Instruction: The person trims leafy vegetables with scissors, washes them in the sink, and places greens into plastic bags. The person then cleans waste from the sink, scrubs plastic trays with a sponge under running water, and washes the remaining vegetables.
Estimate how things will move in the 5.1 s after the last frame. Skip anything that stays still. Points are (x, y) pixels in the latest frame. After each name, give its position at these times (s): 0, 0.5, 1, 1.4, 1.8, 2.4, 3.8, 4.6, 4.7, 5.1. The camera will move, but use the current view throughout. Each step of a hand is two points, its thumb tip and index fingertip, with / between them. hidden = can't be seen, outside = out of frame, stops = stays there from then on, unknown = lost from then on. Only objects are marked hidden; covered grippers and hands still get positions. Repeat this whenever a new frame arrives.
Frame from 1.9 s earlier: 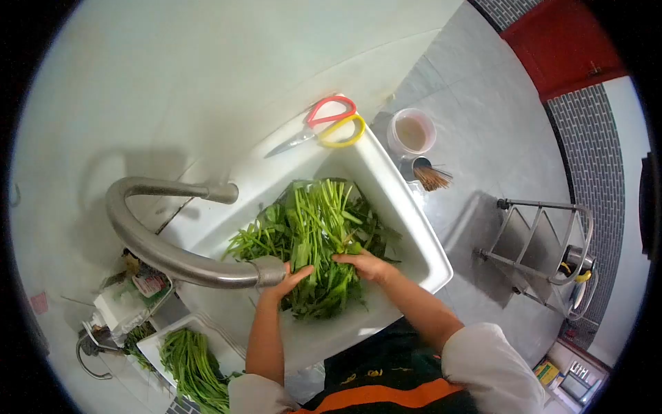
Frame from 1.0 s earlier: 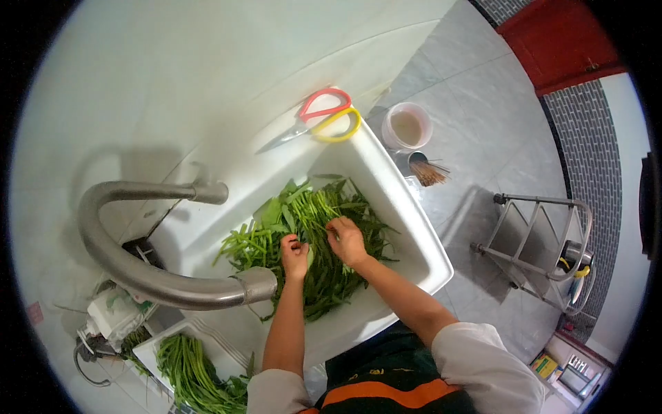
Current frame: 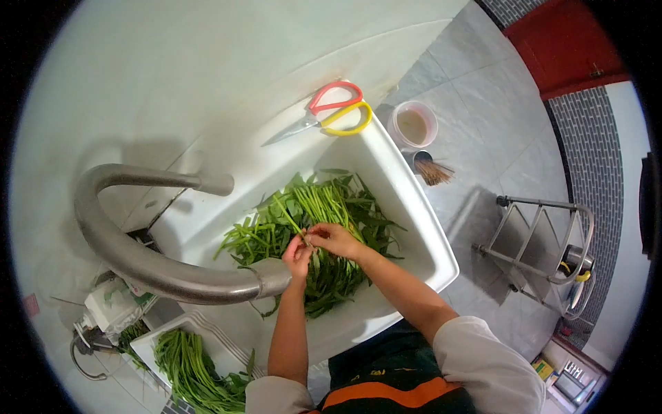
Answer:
bunch of water spinach: (305, 240) (305, 246) hidden hidden hidden hidden (297, 266) (295, 251) (299, 247) (305, 260)
left hand: (308, 243)/(303, 231) (309, 251)/(304, 238) (319, 239)/(316, 231) (312, 259)/(308, 254) (304, 248)/(299, 240) (318, 262)/(313, 262) (311, 268)/(307, 263) (303, 240)/(303, 239) (309, 239)/(307, 237) (318, 265)/(317, 263)
right hand: (309, 238)/(309, 236) (335, 188)/(332, 178) (313, 233)/(315, 223) (330, 204)/(331, 204) (308, 248)/(307, 236) (322, 209)/(325, 193) (311, 267)/(318, 263) (318, 229)/(323, 229) (319, 231)/(322, 234) (341, 195)/(341, 197)

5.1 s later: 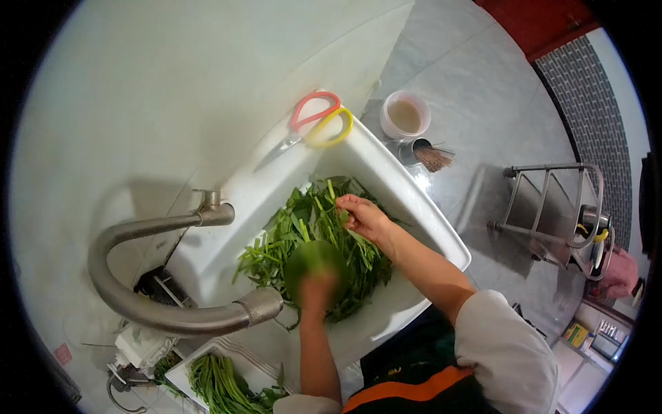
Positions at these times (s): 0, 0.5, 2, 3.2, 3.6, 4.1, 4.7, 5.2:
bunch of water spinach: (317, 271) (317, 271) (306, 264) (297, 276) (295, 282) (292, 281) (298, 279) (292, 279)
left hand: (330, 274)/(329, 271) (328, 280)/(328, 279) (309, 257)/(309, 252) (299, 267)/(299, 263) (288, 267)/(278, 265) (288, 270)/(287, 266) (304, 267)/(294, 264) (288, 267)/(285, 267)
right hand: (339, 203)/(340, 205) (322, 256)/(323, 238) (311, 252)/(314, 248) (336, 199)/(333, 182) (328, 229)/(331, 223) (318, 238)/(328, 236) (311, 240)/(306, 233) (317, 237)/(323, 226)

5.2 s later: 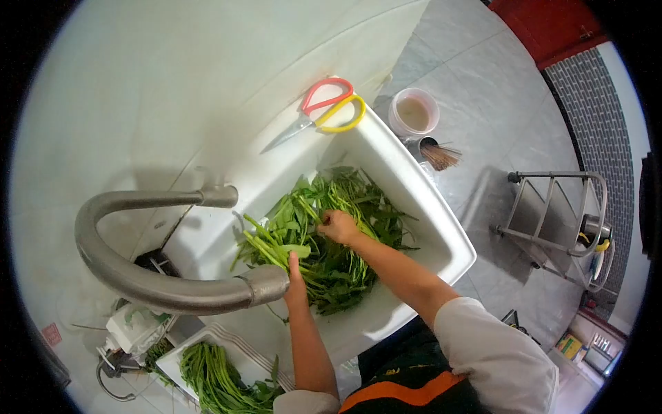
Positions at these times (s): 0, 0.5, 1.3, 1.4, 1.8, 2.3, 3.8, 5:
bunch of water spinach: (293, 268) (302, 261) (300, 267) (299, 266) (299, 263) (305, 262) (314, 255) (315, 259)
left hand: (290, 256)/(287, 256) (312, 250)/(304, 244) (310, 253)/(305, 248) (308, 253)/(302, 245) (304, 245)/(299, 236) (315, 249)/(313, 239) (324, 242)/(321, 241) (327, 249)/(320, 244)
right hand: (320, 227)/(327, 216) (312, 245)/(315, 241) (322, 203)/(320, 185) (327, 210)/(325, 190) (322, 224)/(326, 219) (322, 200)/(323, 187) (320, 222)/(323, 227) (324, 222)/(326, 218)

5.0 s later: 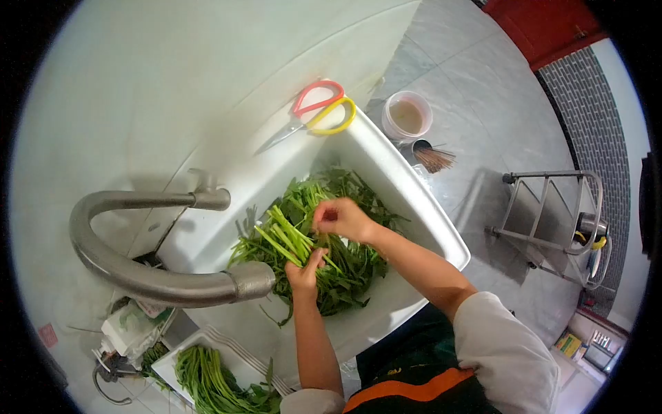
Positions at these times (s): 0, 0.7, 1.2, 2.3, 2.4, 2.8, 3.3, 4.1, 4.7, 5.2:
bunch of water spinach: (307, 261) (297, 276) (296, 268) (293, 263) (293, 261) (294, 262) (286, 279) (290, 278) (290, 277) (294, 268)
left hand: (320, 251)/(313, 246) (310, 265)/(306, 263) (303, 253)/(301, 251) (293, 254)/(283, 252) (295, 252)/(290, 252) (292, 256)/(282, 255) (268, 274)/(264, 268) (283, 265)/(275, 257) (278, 269)/(274, 266) (288, 250)/(280, 247)
right hand: (316, 224)/(318, 220) (340, 190)/(336, 181) (328, 227)/(329, 215) (317, 272)/(312, 260) (317, 260)/(313, 253) (334, 259)/(325, 255) (351, 219)/(352, 216) (335, 232)/(336, 224) (321, 229)/(334, 218) (320, 263)/(316, 251)

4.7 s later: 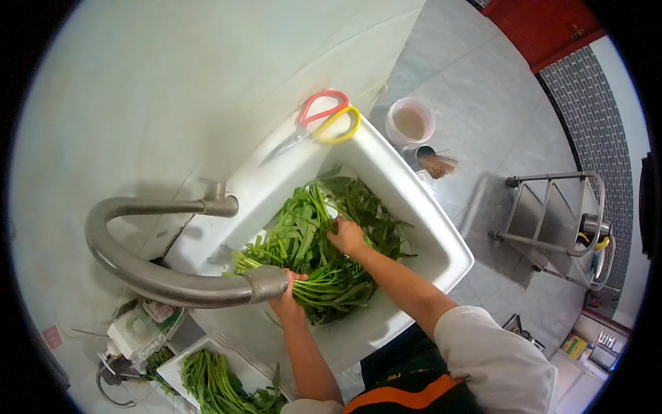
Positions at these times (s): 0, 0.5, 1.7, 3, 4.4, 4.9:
bunch of water spinach: (297, 283) (301, 273) (297, 285) (253, 389) (268, 334) (266, 338)
left hand: (285, 274)/(281, 272) (295, 256)/(287, 253) (298, 278)/(285, 268) (236, 405)/(238, 398) (291, 334)/(257, 297) (270, 329)/(266, 315)
right hand: (327, 235)/(339, 224) (327, 268)/(323, 257) (317, 223)/(313, 196) (307, 369)/(299, 366) (284, 316)/(284, 309) (334, 196)/(341, 197)

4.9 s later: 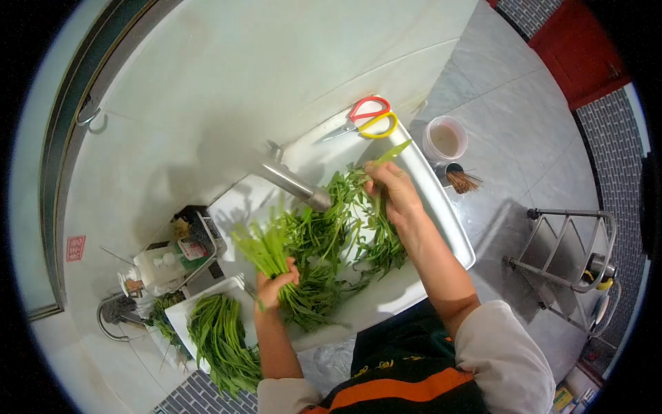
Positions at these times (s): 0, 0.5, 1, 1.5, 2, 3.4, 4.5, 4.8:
red and yellow scissors: (362, 122) (362, 122) (362, 122) (362, 122) (362, 122) (380, 154) (358, 240) (364, 178)
bunch of water spinach: (287, 280) (268, 289) (275, 303) (292, 317) (318, 258) (303, 249) (325, 258) (316, 270)
left hand: (293, 273)/(292, 261) (240, 277)/(233, 271) (233, 313)/(241, 306) (279, 326)/(292, 308) (331, 248)/(317, 234) (317, 243)/(314, 235) (341, 253)/(341, 251) (325, 256)/(323, 253)
right hand: (368, 169)/(373, 171) (371, 225)/(363, 211) (357, 229)/(345, 211) (350, 204)/(344, 206) (323, 232)/(322, 224) (378, 170)/(373, 150) (352, 252)/(352, 242) (357, 177)/(354, 159)

